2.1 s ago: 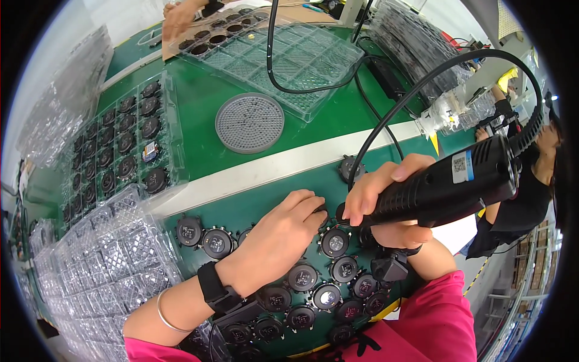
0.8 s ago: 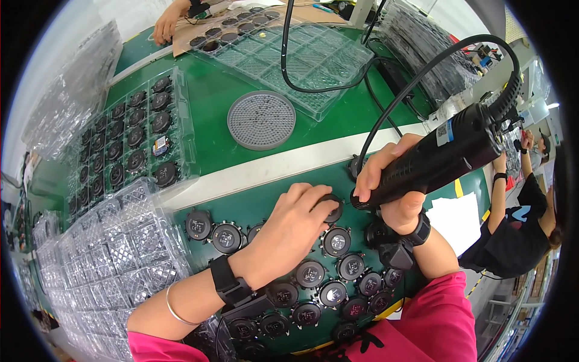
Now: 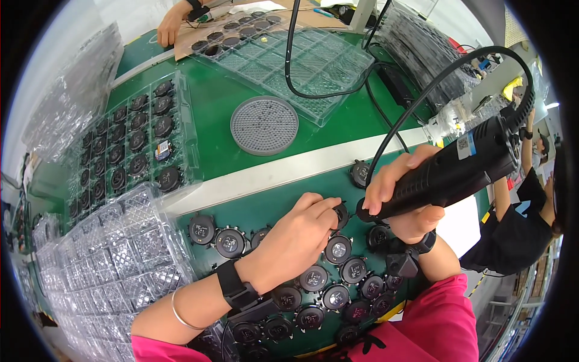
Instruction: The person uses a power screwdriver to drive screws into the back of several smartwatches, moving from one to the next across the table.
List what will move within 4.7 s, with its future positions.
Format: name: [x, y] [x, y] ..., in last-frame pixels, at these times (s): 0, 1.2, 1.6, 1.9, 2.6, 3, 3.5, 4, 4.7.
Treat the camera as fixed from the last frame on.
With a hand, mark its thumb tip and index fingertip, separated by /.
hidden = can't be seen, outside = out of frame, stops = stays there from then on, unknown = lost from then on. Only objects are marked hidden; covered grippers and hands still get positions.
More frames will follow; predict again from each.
black power screwdriver: [443, 174] [446, 175] [441, 172] [443, 179] [458, 150] [444, 137] [439, 168] [441, 173] [443, 177]
round black smartwatch: [336, 215] [339, 218] [342, 218] [341, 218] [326, 206] [306, 208] [281, 209] stops
round black smartwatch: [362, 173] [362, 173] [362, 173] [362, 173] [362, 173] [356, 189] [329, 217] [330, 218] [330, 212]
left hand: [326, 232]/[331, 226] [325, 235]/[338, 225] [325, 234]/[339, 227] [325, 233]/[339, 227] [310, 232]/[334, 219] [295, 218]/[314, 200] [313, 232]/[332, 206] [318, 232]/[336, 207] [324, 233]/[333, 206]
right hand: [443, 221]/[404, 154] [437, 229]/[398, 158] [441, 215]/[402, 150] [432, 226]/[401, 155] [452, 178]/[432, 122] [435, 155]/[419, 114] [442, 205]/[402, 141] [436, 220]/[401, 147] [440, 227]/[402, 148]

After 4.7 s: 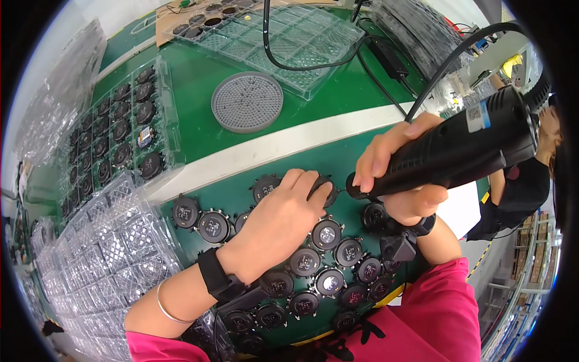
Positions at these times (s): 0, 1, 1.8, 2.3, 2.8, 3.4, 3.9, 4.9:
black power screwdriver: [445, 150] [449, 150] [445, 152] [448, 162] [448, 171] [416, 87] [403, 75] [441, 102]
round black smartwatch: [323, 192] [325, 195] [326, 191] [327, 192] [316, 192] [304, 191] hidden hidden
round black smartwatch: [383, 189] [383, 189] [383, 189] [383, 189] [383, 189] [383, 189] [381, 189] [341, 183]
right hand: [444, 208]/[396, 119] [427, 222]/[391, 127] [420, 220]/[385, 130] [438, 233]/[391, 135] [420, 249]/[381, 150] [384, 112]/[390, 85] [386, 83]/[384, 76] [429, 136]/[394, 98]

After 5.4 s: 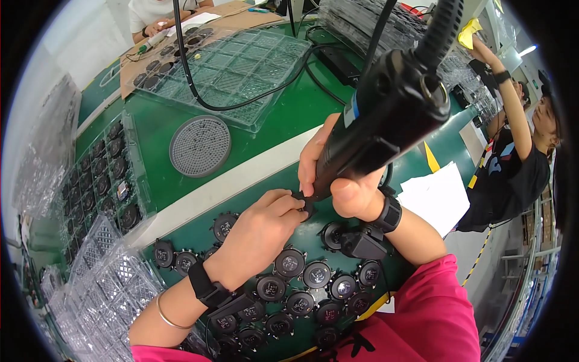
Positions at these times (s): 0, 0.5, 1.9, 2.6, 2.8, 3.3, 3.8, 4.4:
black power screwdriver: [373, 125] [376, 124] [372, 133] [376, 149] [376, 155] [380, 172] [404, 123] [427, 102]
round black smartwatch: [300, 207] [295, 208] [292, 208] [288, 207] [288, 207] [286, 206] [290, 188] [290, 188]
round black smartwatch: [335, 235] [335, 235] [335, 235] [335, 235] [335, 235] [335, 235] [334, 234] [296, 223]
left hand: [290, 228]/[302, 215] [292, 230]/[300, 211] [291, 229]/[294, 201] [292, 227]/[293, 201] [293, 226]/[293, 205] [295, 225]/[292, 210] [305, 256]/[321, 243] [284, 248]/[291, 236]
right hand: [340, 191]/[319, 131] [351, 184]/[326, 123] [341, 200]/[318, 132] [343, 237]/[314, 145] [340, 253]/[314, 152] [351, 257]/[316, 148] [390, 196]/[334, 115] [465, 95]/[411, 61]

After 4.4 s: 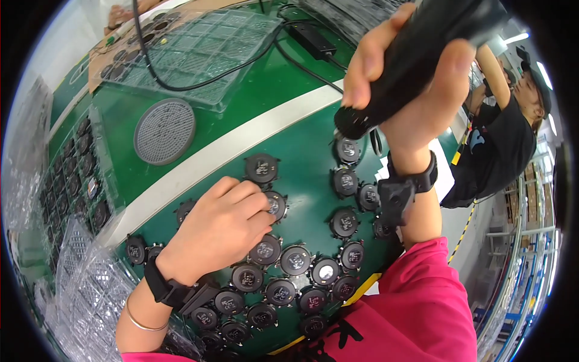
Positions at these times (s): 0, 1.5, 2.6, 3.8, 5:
black power screwdriver: [414, 59] [433, 57] [424, 123] [429, 123] [429, 134]
round black smartwatch: [347, 149] [327, 176] hidden [320, 178] hidden
left hand: [261, 234]/[268, 221] [312, 227]/[329, 185] unknown
right hand: [460, 52]/[393, 16] [453, 97]/[384, 39] [428, 188]/[381, 104] [432, 175]/[375, 106] [440, 217]/[387, 124]

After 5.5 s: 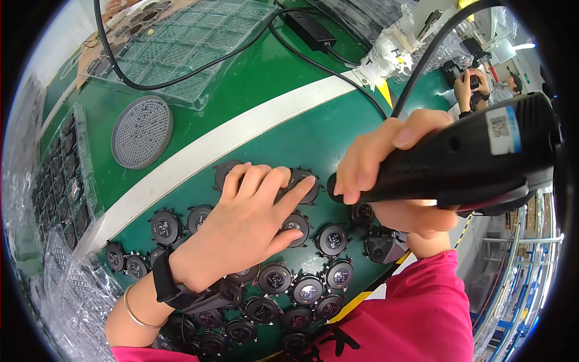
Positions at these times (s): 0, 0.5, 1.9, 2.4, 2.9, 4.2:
black power screwdriver: [448, 163] [440, 167] [425, 84] [412, 79] [414, 81] [434, 180]
right hand: [461, 265]/[410, 138] [453, 273]/[399, 156] [412, 121]/[370, 75] [409, 103]/[368, 72] [409, 102]/[365, 68] [453, 279]/[388, 164]

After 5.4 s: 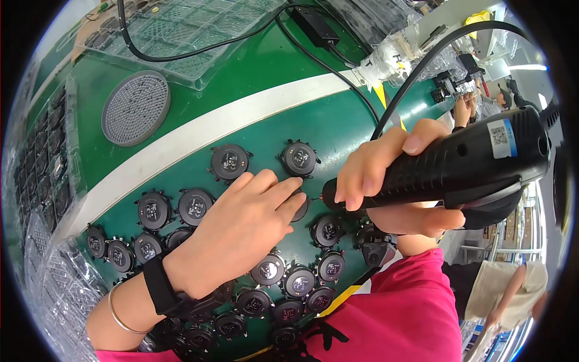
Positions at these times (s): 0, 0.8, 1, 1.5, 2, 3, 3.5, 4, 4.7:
black power screwdriver: [441, 167] [444, 181] [446, 155] [440, 164] [441, 170] [440, 177] [446, 185] [453, 193] [437, 232]
left hand: [282, 234]/[299, 200] [282, 229]/[295, 199] [267, 229]/[279, 195] [267, 221]/[277, 190] [268, 221]/[277, 190] [275, 226]/[288, 193] unknown
right hand: [465, 254]/[413, 144] [453, 263]/[401, 155] [477, 217]/[408, 120] [458, 247]/[404, 133] [458, 255]/[409, 145] [453, 262]/[408, 153] unknown

